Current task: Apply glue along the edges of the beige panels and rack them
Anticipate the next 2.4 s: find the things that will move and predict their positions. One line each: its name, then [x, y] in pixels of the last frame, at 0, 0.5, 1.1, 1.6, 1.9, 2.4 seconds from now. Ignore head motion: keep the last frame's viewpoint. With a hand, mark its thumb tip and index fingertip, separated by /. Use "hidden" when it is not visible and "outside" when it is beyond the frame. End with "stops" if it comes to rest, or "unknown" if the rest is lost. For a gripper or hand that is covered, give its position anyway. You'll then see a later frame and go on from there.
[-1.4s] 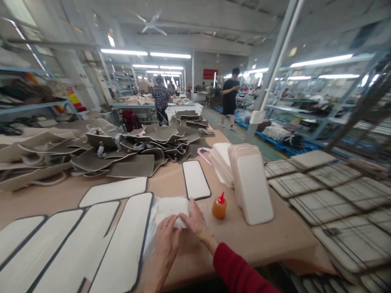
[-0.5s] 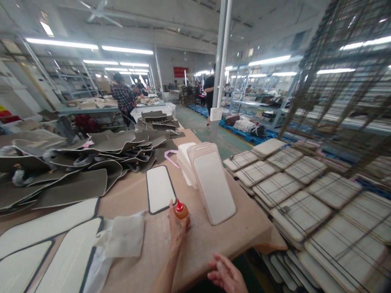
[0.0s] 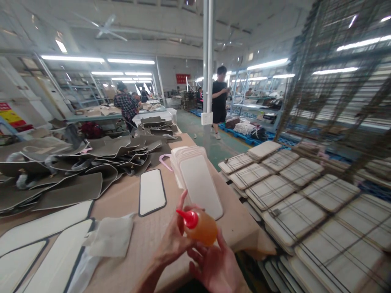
glue bottle with red nozzle: [200, 227] [233, 214] [220, 195] [222, 200] [221, 201] [236, 201]
left hand: [203, 242]/[182, 191] [225, 230]/[213, 194] [221, 201]/[221, 181] [216, 204]/[215, 184] [213, 205]/[215, 188] [230, 201]/[235, 187]
right hand: [216, 226]/[196, 233] [245, 206]/[236, 203] [231, 191]/[219, 192] [226, 193]/[215, 190] [226, 195]/[216, 192] [239, 192]/[230, 191]

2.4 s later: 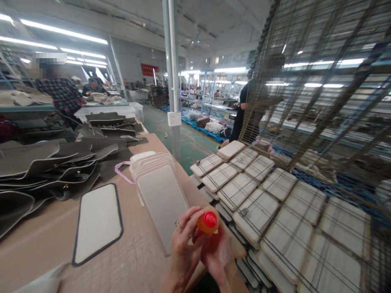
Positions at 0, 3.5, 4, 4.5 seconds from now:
glue bottle with red nozzle: [208, 224] [214, 199] [186, 242] [120, 271]
right hand: [211, 213]/[201, 212] [220, 195]/[211, 195] [187, 229]/[178, 236] [131, 282]/[133, 248]

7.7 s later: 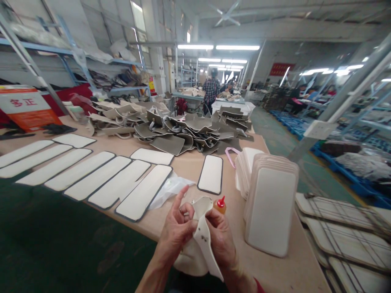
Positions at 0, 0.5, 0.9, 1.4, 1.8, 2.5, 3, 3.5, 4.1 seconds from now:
stained off-white cloth: [199, 240] [194, 238] [188, 242] [181, 263] [177, 256] [176, 268] [176, 264] [167, 253] hidden
left hand: [200, 220]/[186, 186] [195, 222]/[184, 188] [186, 229]/[182, 192] [178, 239]/[179, 195] [174, 229]/[175, 192] [176, 252]/[186, 196] [175, 237]/[180, 189] [114, 222]/[151, 179] [84, 207]/[120, 180]
right hand: [200, 217]/[196, 220] [195, 219]/[190, 226] [186, 222]/[184, 234] [176, 235]/[175, 234] [178, 225]/[176, 234] [173, 249]/[178, 254] [172, 237]/[174, 247] [176, 240]/[174, 249] unknown

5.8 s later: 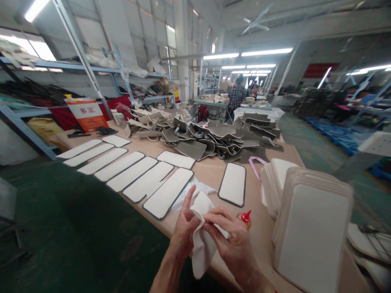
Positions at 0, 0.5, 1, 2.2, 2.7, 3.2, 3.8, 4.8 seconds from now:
stained off-white cloth: [203, 232] [203, 228] [210, 223] [211, 232] [205, 237] [207, 233] [205, 227] [209, 245]
left hand: [201, 214]/[194, 186] [205, 214]/[186, 183] [192, 210]/[194, 186] [208, 217]/[182, 181] [174, 200]/[187, 181] [153, 197]/[180, 177] [166, 204]/[188, 182] [159, 211]/[183, 182]
right hand: [205, 222]/[199, 222] [209, 224]/[207, 229] [215, 218]/[212, 216] [216, 224]/[211, 232] [217, 218]/[213, 222] [217, 222]/[211, 221] [205, 226]/[202, 235] [208, 229]/[207, 229]

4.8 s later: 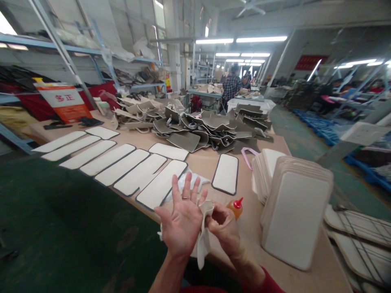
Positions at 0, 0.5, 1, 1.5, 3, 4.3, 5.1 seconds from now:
stained off-white cloth: [203, 232] [201, 223] [204, 233] [209, 243] [199, 253] [202, 241] [198, 190]
left hand: [152, 203]/[176, 173] [160, 235]/[165, 174] [175, 243]/[176, 173] [158, 238]/[171, 172] [137, 234]/[181, 167] [160, 198]/[182, 163] [162, 197]/[161, 191]
right hand: [203, 218]/[201, 217] [206, 220]/[198, 221] [202, 220]/[206, 224] [206, 217]/[210, 233] [202, 225]/[212, 241] [203, 219]/[208, 232] [215, 189]/[215, 189]

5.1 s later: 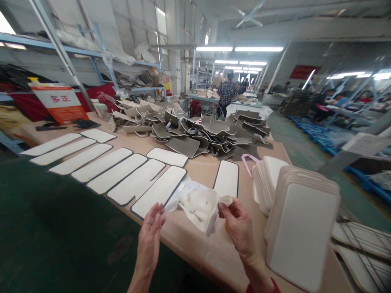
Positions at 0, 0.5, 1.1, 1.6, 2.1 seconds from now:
stained off-white cloth: [202, 208] [186, 179] [180, 174] [183, 176] [183, 176]
glue bottle with red nozzle: [230, 226] [230, 226] [230, 226] [230, 226] [242, 223]
left hand: [160, 212]/[159, 204] [185, 196]/[187, 188] [185, 180]/[180, 174] [232, 234]/[222, 201] [251, 231]/[234, 199]
right hand: [219, 203]/[218, 203] [200, 213]/[190, 195] [210, 250]/[205, 239] [238, 250]/[235, 244] [264, 266]/[251, 262]

